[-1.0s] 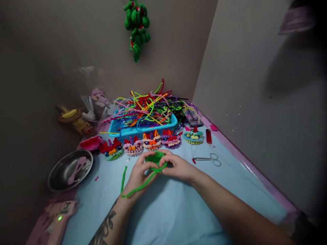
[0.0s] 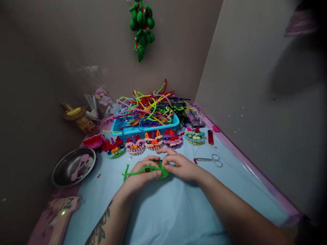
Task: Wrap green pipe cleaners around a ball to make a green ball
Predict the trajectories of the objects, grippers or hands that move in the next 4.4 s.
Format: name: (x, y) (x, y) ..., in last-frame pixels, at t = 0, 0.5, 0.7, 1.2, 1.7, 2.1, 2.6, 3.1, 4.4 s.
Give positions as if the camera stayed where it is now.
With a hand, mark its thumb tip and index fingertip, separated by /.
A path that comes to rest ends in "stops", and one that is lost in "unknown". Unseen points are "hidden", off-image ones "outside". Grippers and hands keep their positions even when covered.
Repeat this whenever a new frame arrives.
green pipe cleaner ball: (162, 169) (161, 171) (161, 172) (160, 170) (157, 161) (160, 166) (160, 166) (160, 165) (154, 161)
left hand: (162, 172)/(160, 171) (161, 175)/(159, 171) (161, 175)/(159, 171) (160, 173)/(159, 170) (162, 169)/(162, 168) (160, 167)/(159, 167) (162, 170)/(159, 170) (154, 163)/(154, 163) (160, 166)/(155, 151)
right hand: (164, 168)/(164, 171) (166, 172)/(164, 173) (165, 172)/(164, 174) (161, 168)/(160, 169) (162, 163)/(163, 167) (164, 161)/(160, 163) (164, 163)/(161, 167) (161, 168)/(158, 161) (160, 163)/(163, 165)

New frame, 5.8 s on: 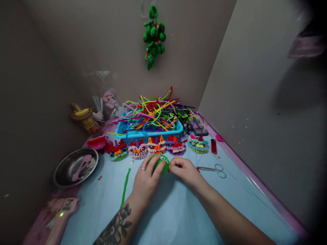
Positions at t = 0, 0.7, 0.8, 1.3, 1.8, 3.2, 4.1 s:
green pipe cleaner ball: (162, 165) (164, 175) (165, 176) (164, 173) (162, 170) (160, 167) (157, 168)
left hand: (156, 171)/(165, 162) (167, 182)/(167, 166) (168, 186)/(169, 169) (168, 180)/(166, 163) (167, 176)/(164, 162) (167, 175)/(161, 157) (168, 175)/(160, 156)
right hand: (168, 168)/(171, 172) (174, 164)/(167, 158) (173, 169)/(166, 165) (169, 164)/(163, 164) (170, 172)/(159, 162) (167, 168)/(168, 167) (170, 159)/(168, 162)

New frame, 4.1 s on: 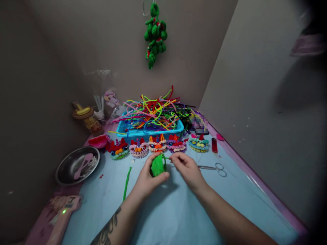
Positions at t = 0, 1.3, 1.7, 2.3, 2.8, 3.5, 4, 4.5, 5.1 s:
green pipe cleaner ball: (158, 166) (165, 173) (165, 174) (161, 169) (164, 170) (168, 165) (167, 168) (167, 172) (167, 176)
left hand: (169, 173)/(161, 155) (162, 170)/(166, 160) (165, 173)/(167, 160) (171, 177)/(164, 158) (170, 179)/(168, 160) (165, 170)/(160, 153) (161, 167)/(160, 155) (161, 169)/(163, 161) (158, 168)/(162, 164)
right hand: (171, 158)/(169, 161) (171, 167)/(166, 166) (171, 166)/(169, 168) (174, 165)/(172, 164) (176, 168)/(175, 172) (173, 159)/(170, 156) (169, 164)/(168, 150) (168, 167)/(164, 153) (168, 169)/(165, 162)

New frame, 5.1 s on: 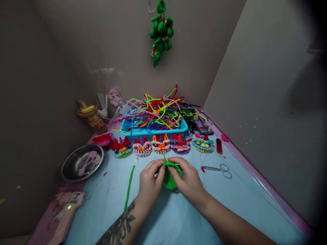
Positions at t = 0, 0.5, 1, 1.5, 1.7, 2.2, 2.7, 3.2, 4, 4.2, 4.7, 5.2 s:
green pipe cleaner ball: (171, 176) (172, 180) (179, 191) (180, 193) (172, 180) (176, 171) (164, 163) (164, 163) (163, 163) (163, 163) (162, 163) (167, 167)
left hand: (162, 167)/(166, 163) (164, 171)/(169, 168) (174, 179)/(179, 180) (177, 181)/(182, 180) (165, 171)/(170, 169) (170, 173)/(166, 153) (168, 167)/(160, 150) (166, 163)/(160, 151) (167, 164)/(159, 151) (169, 166)/(160, 151) (163, 160)/(156, 151) (167, 164)/(161, 153)
right hand: (172, 168)/(169, 161) (170, 166)/(169, 163) (170, 163)/(174, 165) (175, 156)/(178, 159) (178, 155)/(177, 156) (175, 161)/(170, 159) (173, 161)/(173, 163) (171, 164)/(171, 167) (171, 164)/(169, 160) (172, 164)/(168, 162) (171, 163)/(166, 158) (171, 165)/(174, 169)

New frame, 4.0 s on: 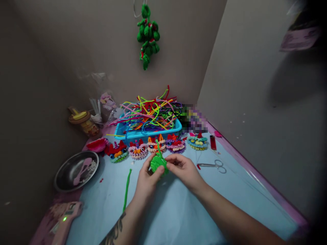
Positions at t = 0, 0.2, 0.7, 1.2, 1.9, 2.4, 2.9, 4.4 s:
green pipe cleaner ball: (158, 165) (159, 165) (157, 165) (162, 169) (161, 166) (160, 166) (160, 167) (165, 169)
left hand: (163, 166)/(155, 153) (164, 167)/(155, 153) (158, 162)/(152, 153) (162, 165)/(157, 155) (154, 160)/(158, 156) (158, 163)/(156, 153) (168, 175)/(159, 153) (167, 177)/(160, 153)
right hand: (166, 165)/(165, 161) (167, 165)/(164, 163) (166, 164)/(161, 159) (166, 166)/(170, 170) (166, 166)/(165, 166) (165, 167)/(164, 169) (166, 167)/(168, 170) (166, 164)/(173, 170)

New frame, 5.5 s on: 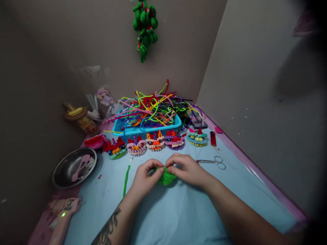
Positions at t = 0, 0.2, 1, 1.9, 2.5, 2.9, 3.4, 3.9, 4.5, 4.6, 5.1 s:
green pipe cleaner ball: (166, 176) (165, 174) (161, 172) (160, 170) (159, 171) (159, 172) (158, 172) (158, 171) (158, 172) (158, 170) (157, 163)
left hand: (163, 169)/(163, 168) (163, 168)/(162, 168) (164, 171)/(160, 164) (162, 172)/(159, 166) (161, 172)/(158, 164) (161, 171)/(157, 164) (160, 171)/(154, 163) (161, 174)/(158, 165) (162, 174)/(158, 167) (161, 173)/(157, 166) (159, 171)/(160, 169)

